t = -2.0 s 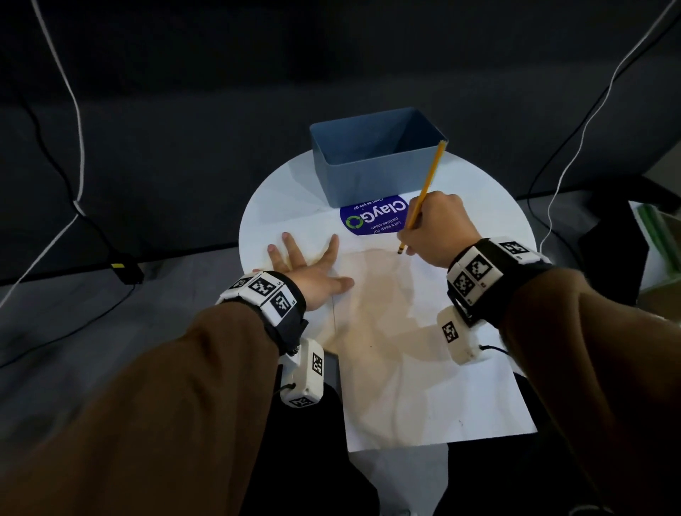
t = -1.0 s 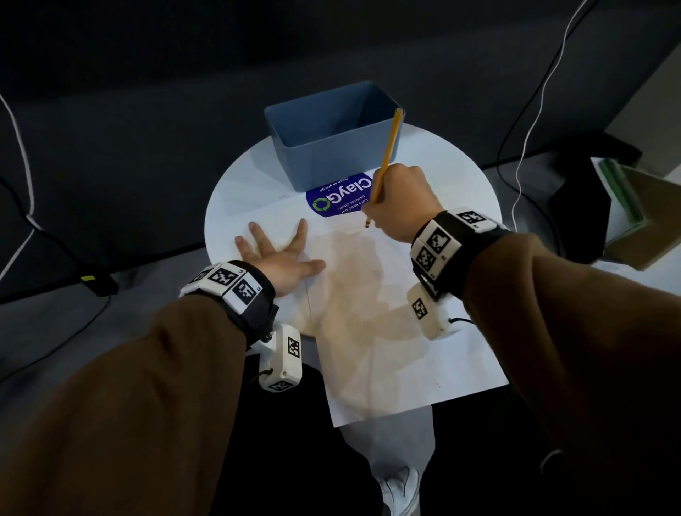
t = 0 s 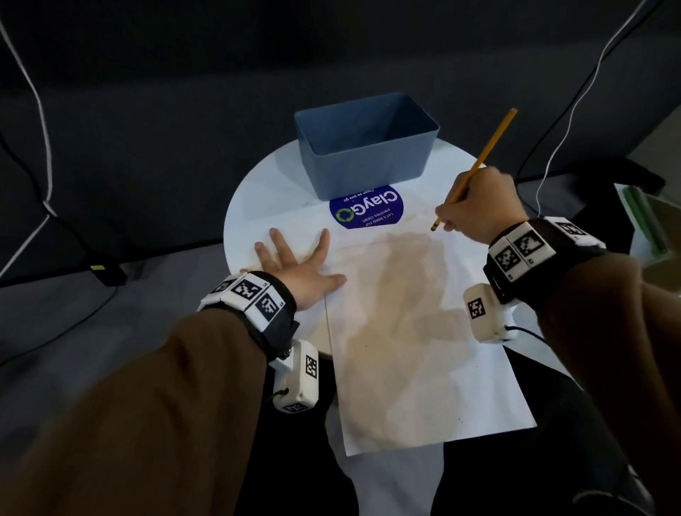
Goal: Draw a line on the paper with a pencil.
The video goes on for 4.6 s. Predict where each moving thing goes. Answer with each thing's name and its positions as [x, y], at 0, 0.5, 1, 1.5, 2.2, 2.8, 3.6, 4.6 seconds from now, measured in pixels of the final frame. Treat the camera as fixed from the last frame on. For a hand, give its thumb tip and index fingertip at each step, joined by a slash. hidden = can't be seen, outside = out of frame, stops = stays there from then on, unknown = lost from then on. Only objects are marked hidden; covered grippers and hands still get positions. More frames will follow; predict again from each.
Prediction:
yellow pencil: [475, 169] [482, 163] [361, 186] [347, 193] [361, 191] [367, 191] [379, 194] [394, 187]
right hand: [448, 204]/[450, 211] [441, 203]/[440, 204] [332, 225]/[352, 229] [326, 229]/[343, 231] [335, 228]/[350, 230] [344, 225]/[356, 228] [353, 227]/[364, 232] [367, 219]/[378, 222]

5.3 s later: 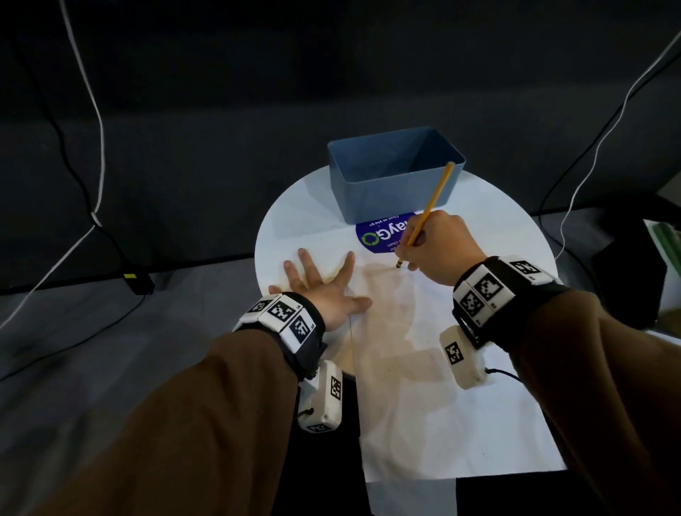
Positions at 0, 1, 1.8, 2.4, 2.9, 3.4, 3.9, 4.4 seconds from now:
yellow pencil: [426, 214] [417, 211] [403, 219] [404, 217] [405, 218] [403, 222] [401, 222] [410, 221]
right hand: [397, 247]/[404, 248] [388, 249]/[406, 243] [378, 255]/[391, 250] [378, 254]/[390, 251] [385, 250]/[397, 245] [380, 251]/[393, 252] [380, 252]/[391, 251] [388, 250]/[397, 250]

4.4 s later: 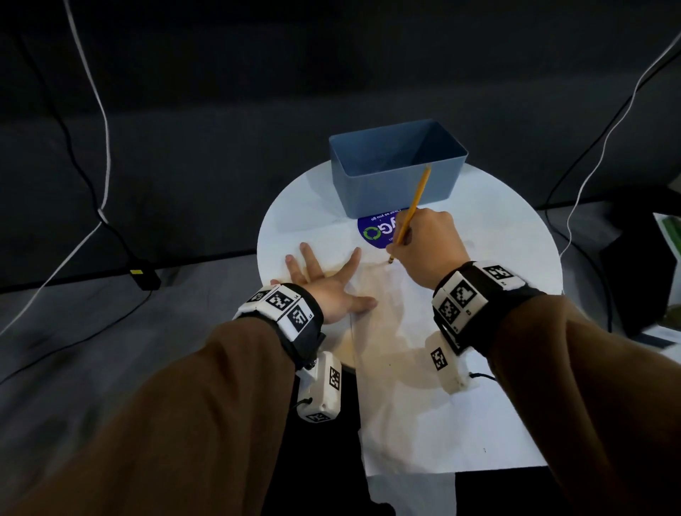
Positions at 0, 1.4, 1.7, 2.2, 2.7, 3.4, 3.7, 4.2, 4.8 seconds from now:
yellow pencil: [411, 214] [440, 211] [426, 212] [466, 210] [457, 209] [466, 210] [472, 209] [453, 209] [452, 209]
right hand: [389, 243]/[398, 244] [414, 243]/[424, 240] [404, 244]/[413, 245] [441, 242]/[452, 244] [421, 242]/[437, 237] [442, 238]/[452, 240] [444, 239]/[454, 242] [420, 243]/[432, 234] [420, 240]/[433, 235]

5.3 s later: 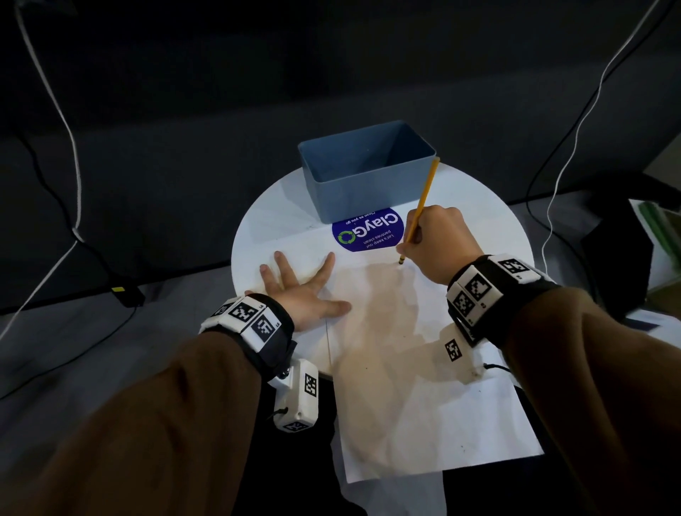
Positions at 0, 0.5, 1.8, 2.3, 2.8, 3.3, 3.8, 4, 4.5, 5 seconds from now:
yellow pencil: [420, 210] [422, 213] [429, 211] [451, 209] [474, 210] [475, 202] [452, 205] [470, 204] [475, 204] [461, 207]
right hand: [393, 241]/[406, 228] [391, 244]/[404, 236] [405, 239]/[416, 237] [426, 240]/[436, 242] [445, 241]/[458, 244] [446, 234]/[458, 238] [425, 238]/[437, 240] [447, 237]/[456, 238] [446, 235]/[457, 238] [433, 238]/[445, 240]

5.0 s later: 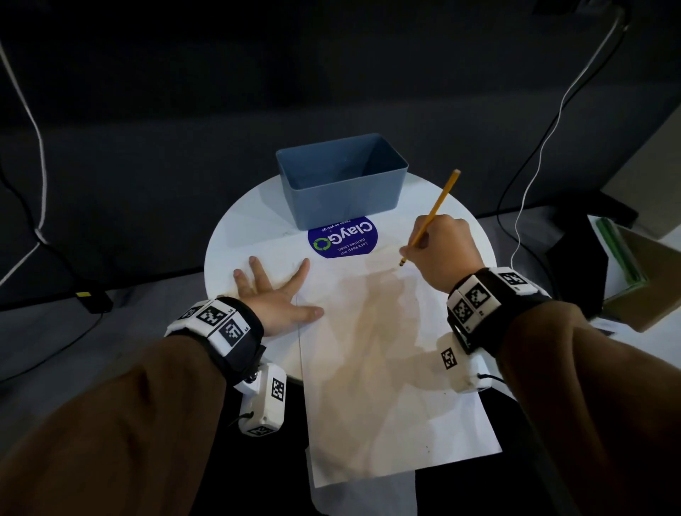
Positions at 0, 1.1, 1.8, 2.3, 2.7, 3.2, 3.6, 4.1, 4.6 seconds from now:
yellow pencil: [430, 217] [403, 216] [334, 219] [320, 220] [336, 220] [339, 219] [359, 214] [363, 215] [371, 218]
right hand: [404, 246]/[414, 248] [383, 247]/[393, 245] [321, 254]/[330, 252] [303, 256]/[315, 254] [314, 255]/[326, 254] [325, 253]/[335, 253] [342, 249]/[351, 250] [345, 249]/[354, 249] [352, 249]/[363, 248]

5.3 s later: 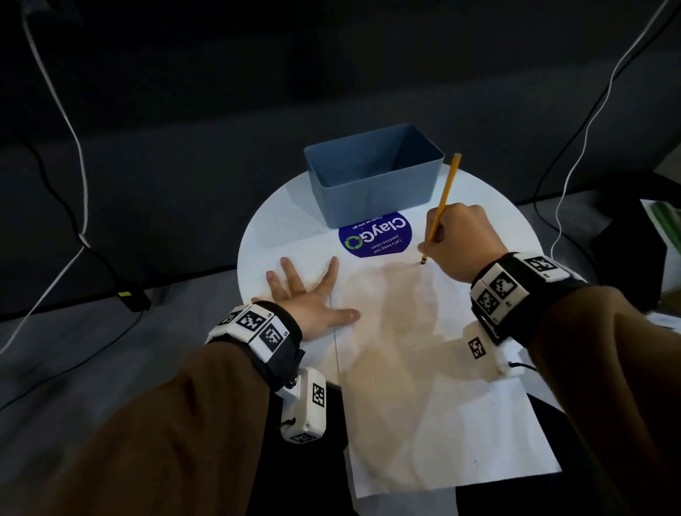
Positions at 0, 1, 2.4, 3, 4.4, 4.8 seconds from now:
yellow pencil: [441, 207] [415, 213] [451, 200] [464, 198] [441, 203] [421, 208]
right hand: [420, 241]/[431, 242] [389, 249]/[404, 241] [426, 234]/[436, 232] [439, 232]/[450, 234] [425, 240]/[437, 240] [394, 249]/[409, 239]

